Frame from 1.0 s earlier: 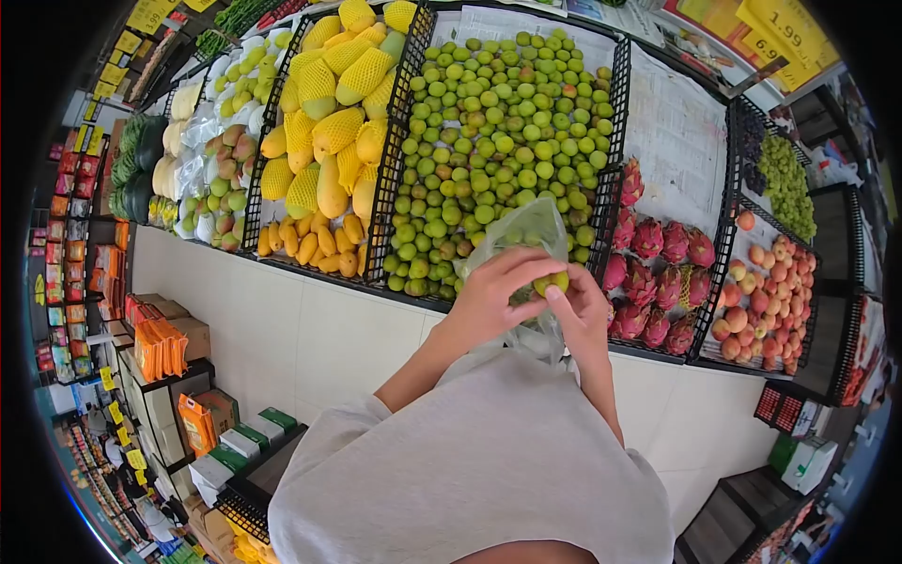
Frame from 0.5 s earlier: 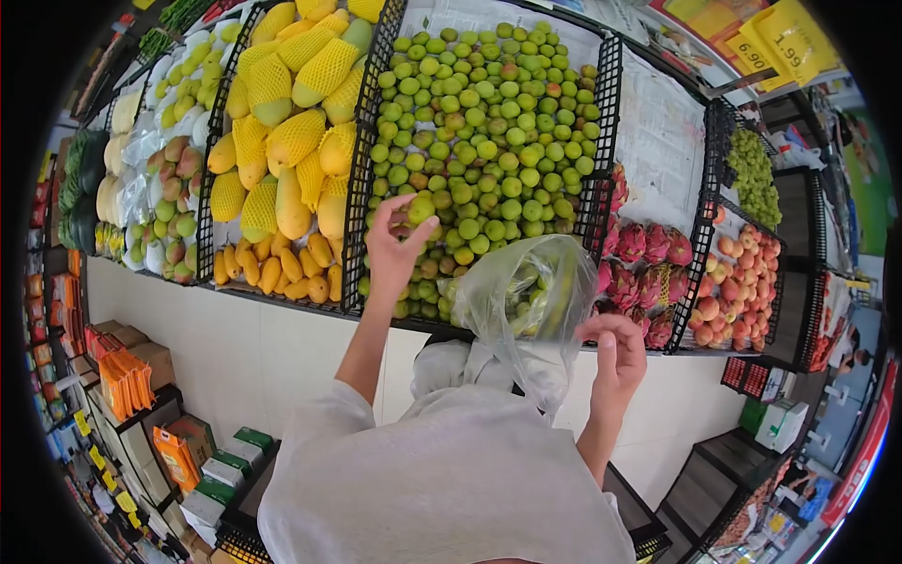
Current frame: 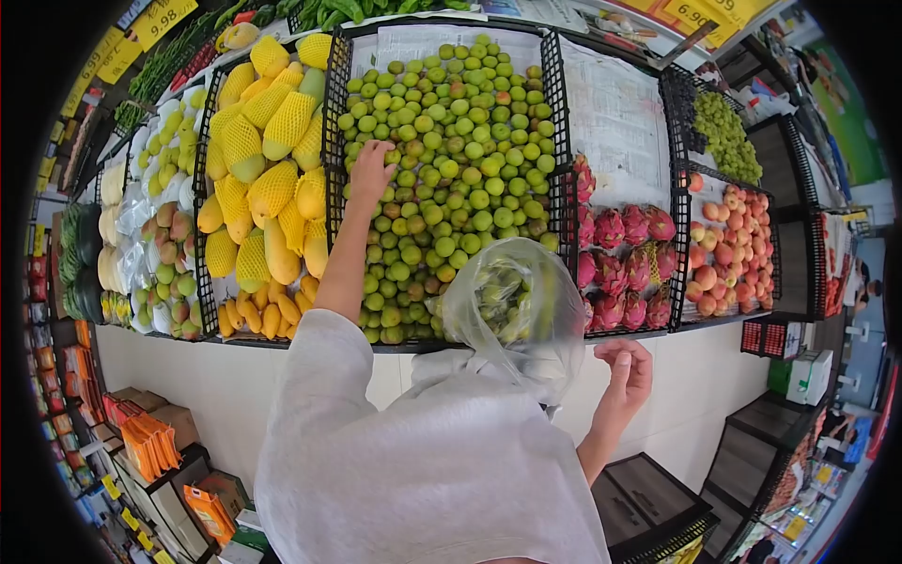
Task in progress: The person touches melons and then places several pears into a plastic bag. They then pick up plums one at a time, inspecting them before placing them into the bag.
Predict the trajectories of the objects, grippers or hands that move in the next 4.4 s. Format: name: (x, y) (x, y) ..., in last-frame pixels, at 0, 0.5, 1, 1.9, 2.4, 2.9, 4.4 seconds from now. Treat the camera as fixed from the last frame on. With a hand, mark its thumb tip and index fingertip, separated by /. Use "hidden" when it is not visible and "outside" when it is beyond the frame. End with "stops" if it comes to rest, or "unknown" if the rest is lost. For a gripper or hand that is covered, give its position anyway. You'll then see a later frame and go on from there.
clear plastic bag of green fruit: (516, 310) (514, 311) (512, 309) (511, 327) (498, 328) (499, 325) (490, 317)
left hand: (391, 164)/(388, 147) (387, 167)/(383, 155) (389, 164)/(381, 157) (489, 335)/(503, 315) (457, 326)/(454, 304) (466, 309)/(469, 300) (498, 315)/(495, 271)
right hand: (623, 350)/(619, 343) (637, 335)/(633, 329) (625, 322)/(622, 316) (576, 335)/(587, 316) (569, 348)/(580, 326) (564, 339)/(573, 319) (546, 317)/(557, 294)

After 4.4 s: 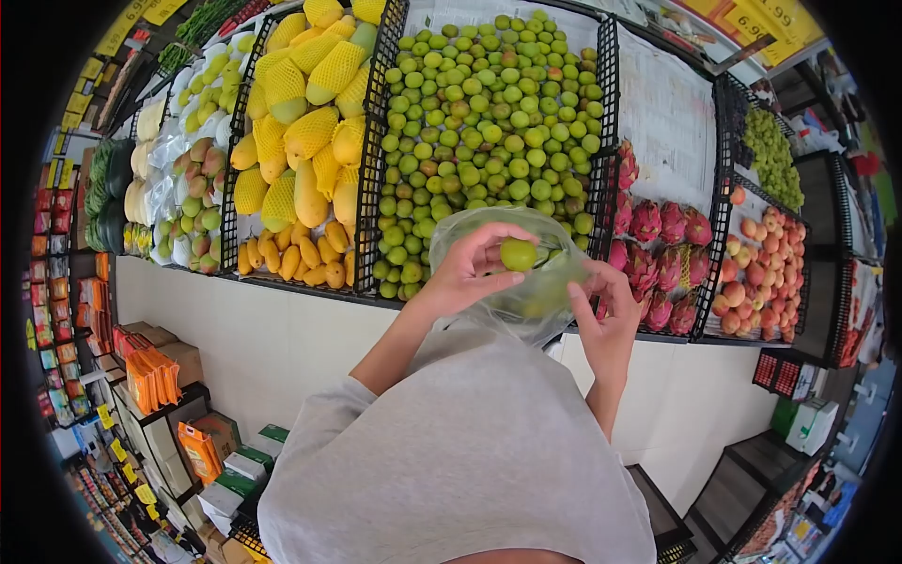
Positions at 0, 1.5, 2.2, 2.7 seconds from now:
clear plastic bag of green fruit: (513, 279) (507, 256) (502, 223) (510, 230)
green plum: (517, 254) (388, 184) (436, 161) (452, 156)
left hand: (521, 278)/(525, 232) (368, 173)/(393, 187) (447, 165)/(433, 163) (453, 170)/(431, 156)
right hand: (571, 289)/(586, 265) (590, 270)/(590, 260) (573, 228)/(573, 222) (585, 234)/(586, 226)

